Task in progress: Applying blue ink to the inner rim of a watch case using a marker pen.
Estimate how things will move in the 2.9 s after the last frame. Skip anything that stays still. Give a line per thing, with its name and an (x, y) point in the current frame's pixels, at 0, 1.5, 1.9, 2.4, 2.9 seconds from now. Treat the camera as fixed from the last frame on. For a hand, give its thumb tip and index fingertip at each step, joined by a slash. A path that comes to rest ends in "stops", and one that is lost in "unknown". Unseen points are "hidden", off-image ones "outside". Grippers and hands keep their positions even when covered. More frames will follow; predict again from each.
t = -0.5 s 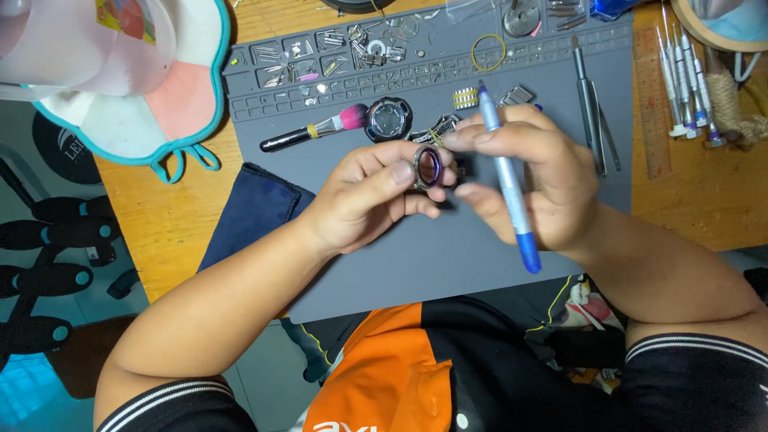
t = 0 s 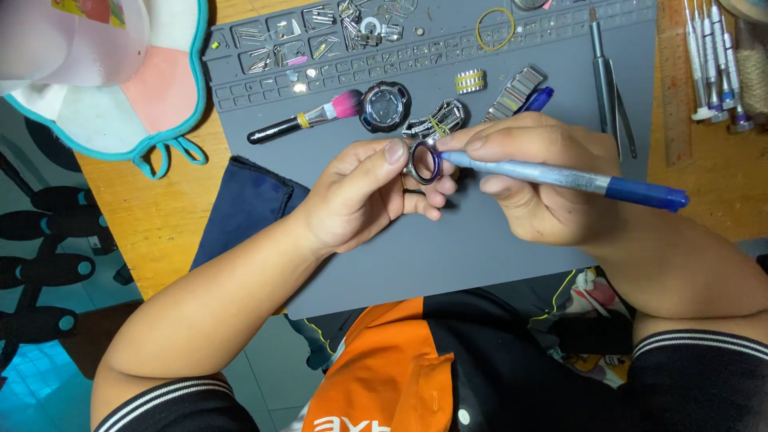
blue marker pen: (564, 179) (537, 198) (531, 197) (550, 190) (547, 186)
right hand: (494, 181)/(477, 148) (473, 180)/(461, 161) (471, 177)/(461, 162) (474, 187)/(464, 156) (470, 189)/(462, 155)

